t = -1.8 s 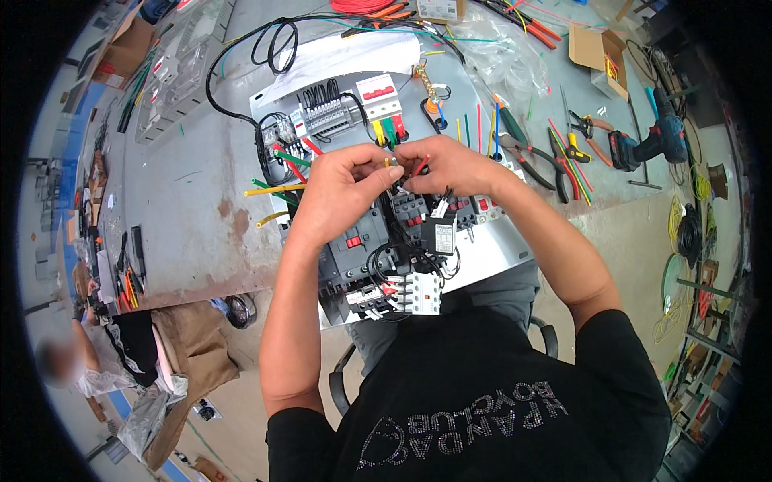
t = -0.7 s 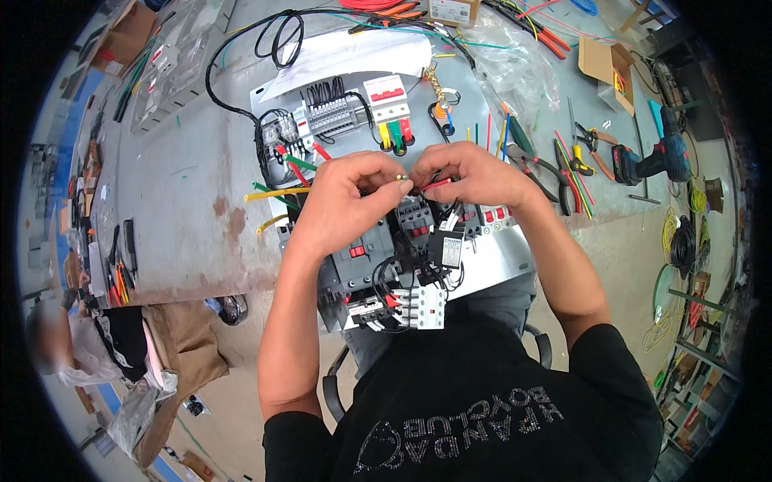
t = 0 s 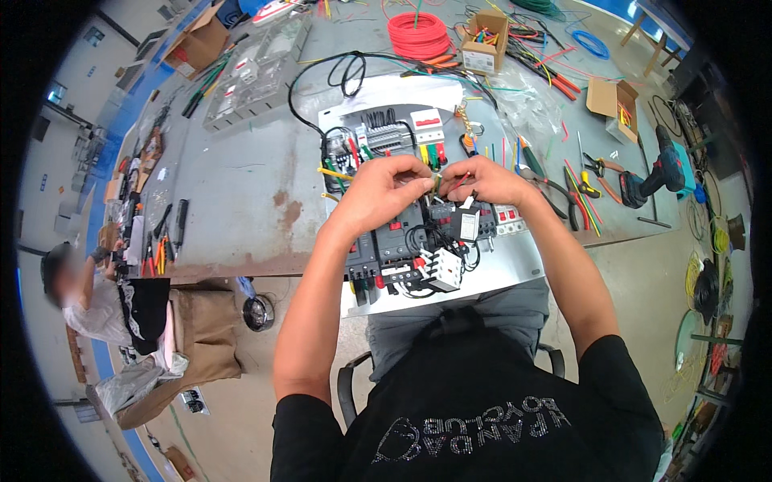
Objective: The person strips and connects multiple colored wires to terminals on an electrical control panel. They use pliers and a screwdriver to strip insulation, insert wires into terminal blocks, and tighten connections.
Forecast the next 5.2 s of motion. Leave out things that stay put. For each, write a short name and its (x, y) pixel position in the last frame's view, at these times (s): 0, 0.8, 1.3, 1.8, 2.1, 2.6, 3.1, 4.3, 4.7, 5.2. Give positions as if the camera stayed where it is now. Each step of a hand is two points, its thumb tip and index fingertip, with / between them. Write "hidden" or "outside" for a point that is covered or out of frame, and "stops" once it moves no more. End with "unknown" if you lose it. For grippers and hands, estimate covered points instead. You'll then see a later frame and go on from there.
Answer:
short thick red wire: (392, 154) (392, 154) (392, 154) (392, 154) (392, 154) (386, 161) (395, 174) (397, 173) (396, 149) (390, 157)
thick green wire: (368, 152) (368, 152) (368, 152) (368, 152) (368, 152) (369, 160) hidden (389, 134) (390, 151) (373, 155)
thick yellow wire: (337, 174) (337, 174) (337, 174) (337, 174) (359, 171) (365, 163) (378, 161) (364, 169) (359, 173) (359, 173)
left hand: (428, 186)/(426, 181) (334, 230)/(337, 226) (340, 231)/(341, 226) (354, 193)/(349, 171) (365, 177)/(364, 172) (371, 175)/(362, 175) (379, 198)/(371, 175) (399, 158)/(409, 156) (398, 163)/(407, 165) (392, 167)/(396, 162)
right hand: (452, 197)/(442, 192) (495, 193)/(489, 188) (496, 194)/(490, 188) (497, 194)/(492, 187) (493, 182)/(488, 178) (371, 182)/(386, 168) (368, 164)/(395, 164) (381, 155)/(390, 152) (574, 180)/(572, 180) (581, 221)/(591, 210)

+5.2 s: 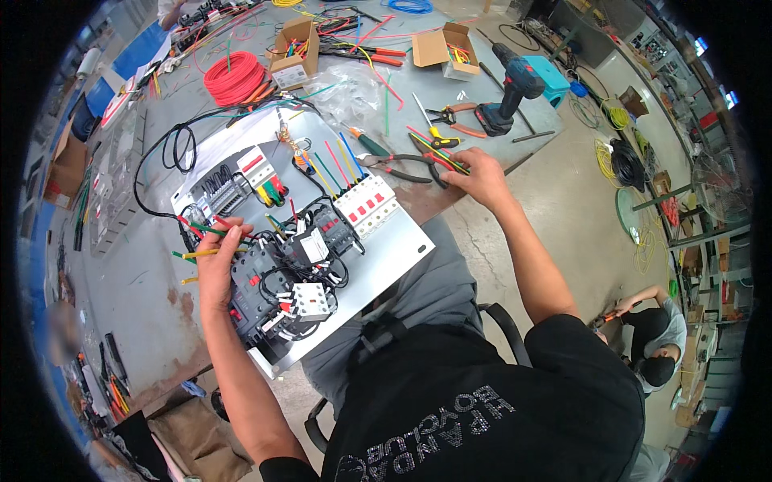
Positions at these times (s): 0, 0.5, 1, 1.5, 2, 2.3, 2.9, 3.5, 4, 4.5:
dark-handled cable cutters: (403, 163) (391, 166) (422, 126) (277, 148) (247, 173) (246, 175) (244, 184) (231, 193) (232, 192) (226, 196)
short thick red wire: (223, 222) (238, 225) (228, 211) stops
thick green wire: (209, 229) (212, 231) (219, 220) stops
thick yellow wire: (201, 253) (203, 256) (214, 236) (213, 232) (217, 233) stops
left hand: (234, 228)/(239, 220) (230, 234)/(225, 220) (239, 218)/(244, 210) (236, 211)/(248, 200) (239, 214)/(248, 199) (241, 216)/(250, 204) (235, 215)/(247, 205) (235, 215)/(245, 202) (235, 216)/(246, 209) (236, 215)/(247, 210)
right hand: (446, 175)/(453, 159) (405, 181)/(402, 154) (429, 127)/(408, 132) (292, 152)/(288, 148) (270, 176)/(261, 160) (269, 176)/(264, 160) (277, 173)/(248, 161) (270, 173)/(225, 158) (281, 167)/(223, 166) (283, 166)/(216, 171)

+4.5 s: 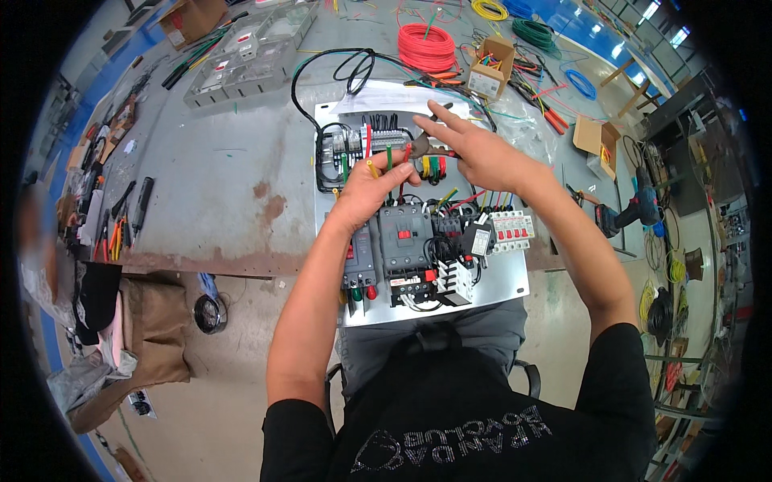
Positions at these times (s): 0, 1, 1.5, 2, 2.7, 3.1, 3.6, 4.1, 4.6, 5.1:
dark-handled cable cutters: (429, 146) (430, 145) (427, 145) (427, 146) (459, 147) (468, 123) (444, 147) (424, 144) (414, 144) (417, 151)
short thick red wire: (407, 155) (406, 156) (406, 155) (404, 155) (403, 161) (409, 173) stops
left hand: (409, 165)/(417, 167) (410, 167)/(415, 172) (410, 166)/(414, 174) (409, 167)/(413, 175) (405, 163)/(413, 159) (404, 180)/(404, 171) (408, 181)/(398, 167) (406, 170)/(414, 172) (402, 174)/(410, 175) (402, 174)/(412, 172)
right hand: (472, 157)/(418, 117) (452, 155)/(431, 123) (446, 156)/(437, 132) (445, 157)/(430, 130) (443, 131)/(445, 115) (455, 128)/(460, 136) (466, 154)/(437, 123) (462, 150)/(413, 116) (450, 145)/(390, 122) (458, 156)/(408, 122)

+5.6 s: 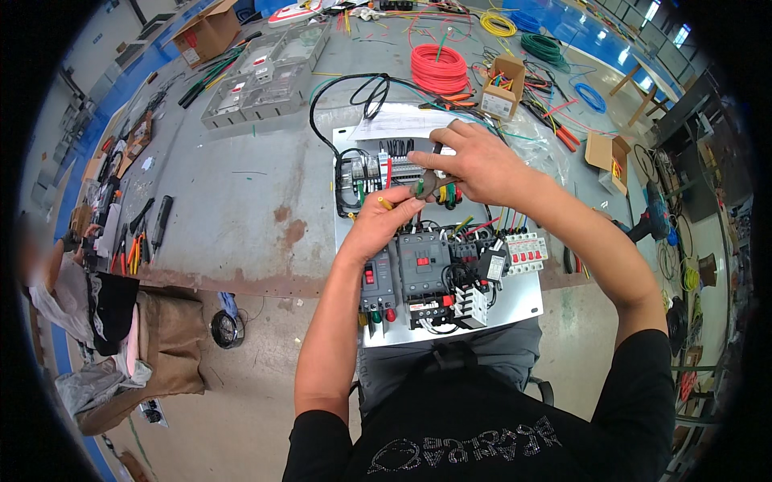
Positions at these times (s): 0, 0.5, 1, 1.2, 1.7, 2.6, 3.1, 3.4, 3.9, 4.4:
dark-handled cable cutters: (435, 180) (441, 179) (439, 173) (485, 130) (501, 147) (427, 169) (422, 173) (420, 177) (425, 178) (427, 178)
thick green wire: (419, 192) (422, 187) (417, 176) (421, 178) (410, 210) stops
thick yellow wire: (386, 204) (388, 204) (385, 199) (385, 190) (384, 209) (406, 189) stops
left hand: (422, 204)/(431, 200) (424, 202)/(433, 200) (421, 193)/(430, 194) (423, 183)/(431, 183) (391, 221)/(385, 194) (409, 196)/(422, 201) (410, 200)/(422, 210) (411, 201)/(421, 211) (412, 202)/(425, 203) (411, 201)/(425, 201)
right hand: (458, 172)/(421, 156) (473, 185)/(444, 151) (466, 183)/(454, 157) (469, 138)/(477, 139) (491, 157)/(484, 160) (469, 171)/(411, 141) (455, 167)/(397, 148) (460, 167)/(393, 156) (466, 179)/(407, 154) (449, 179)/(425, 158)

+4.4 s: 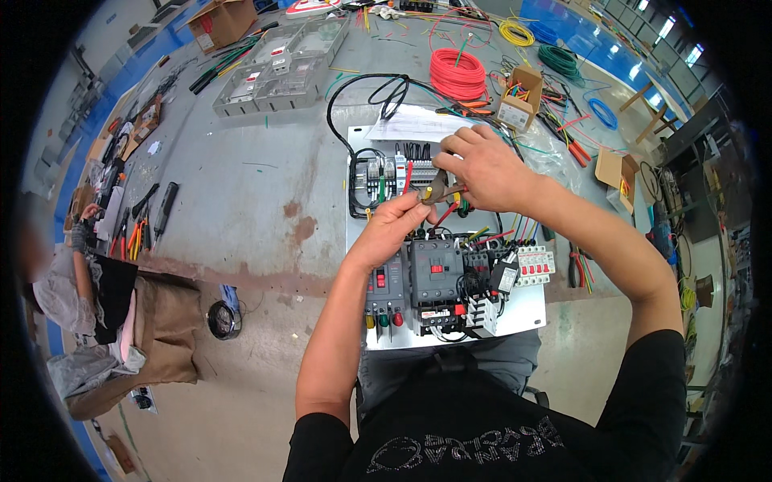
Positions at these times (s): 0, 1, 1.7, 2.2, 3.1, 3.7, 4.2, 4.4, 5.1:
dark-handled cable cutters: (444, 186) (528, 139) (599, 221) (651, 260) (506, 149) (386, 169) (380, 182) (377, 186) (377, 190)
thick yellow wire: (427, 195) (422, 195) (404, 215) stops
thick yellow wire: (369, 213) (369, 213) (369, 213) (369, 213) (364, 208) (361, 195) stops
left hand: (427, 207)/(440, 209) (425, 195)/(437, 189) (403, 224)/(379, 182) (352, 236)/(332, 205) (368, 200)/(376, 196) (366, 200)/(375, 195) (369, 205)/(376, 211) (369, 205)/(379, 204) (369, 208)/(377, 211)
right hand: (466, 188)/(444, 165) (508, 133)/(512, 141) (592, 214)/(586, 208) (651, 249)/(642, 230) (499, 163)/(488, 153) (407, 165)/(379, 145) (407, 175)/(363, 155) (409, 177)/(360, 160) (415, 185)/(361, 170)

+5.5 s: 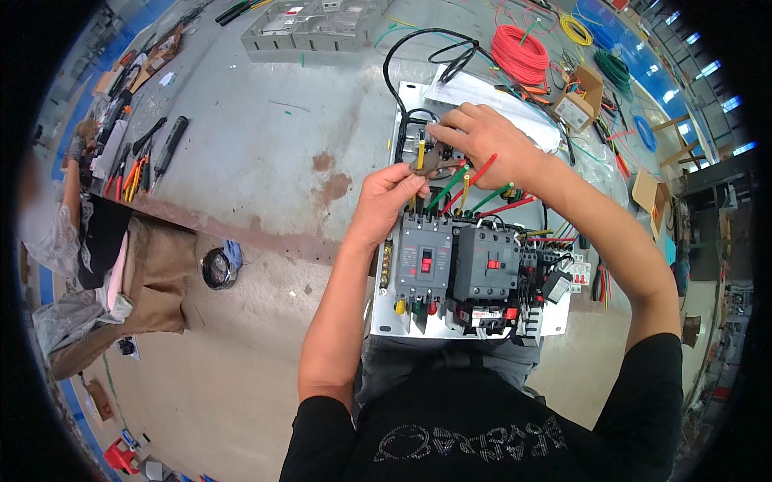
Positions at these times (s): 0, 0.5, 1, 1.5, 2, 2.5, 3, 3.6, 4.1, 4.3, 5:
dark-handled cable cutters: (437, 160) (435, 165) (432, 154) (472, 135) (452, 162) (442, 160) (442, 165) (443, 168) (439, 158) (488, 125) (478, 149)
thick yellow wire: (421, 159) (415, 169) (408, 139) (396, 196) (407, 177) (407, 182) (403, 182) (391, 186) (382, 172) (378, 165) (411, 180)
thick green wire: (448, 189) (448, 189) (448, 189) (440, 187) (426, 163) (430, 162) (428, 157) (427, 164) (385, 125) (388, 160) (419, 180)
long thick red wire: (473, 181) (473, 181) (473, 181) (473, 181) (473, 181) (473, 181) (473, 181) (473, 181) (473, 181) (473, 181) (439, 174)
left hand: (420, 180)/(430, 175) (403, 171)/(403, 143) (405, 112)/(414, 113) (425, 218)/(427, 189) (427, 185)/(423, 192) (429, 186)/(420, 197) (428, 183)/(414, 196) (419, 190)/(416, 182) (388, 80)/(392, 112) (406, 163)/(399, 167) (439, 190)/(437, 190)
right hand: (465, 163)/(435, 131) (463, 163)/(453, 146) (452, 163)/(450, 148) (483, 152)/(487, 144) (476, 160)/(453, 139) (461, 165)/(431, 127) (463, 169)/(433, 137) (468, 170)/(459, 152) (458, 163)/(460, 150) (484, 139)/(494, 136) (492, 162)/(483, 147)

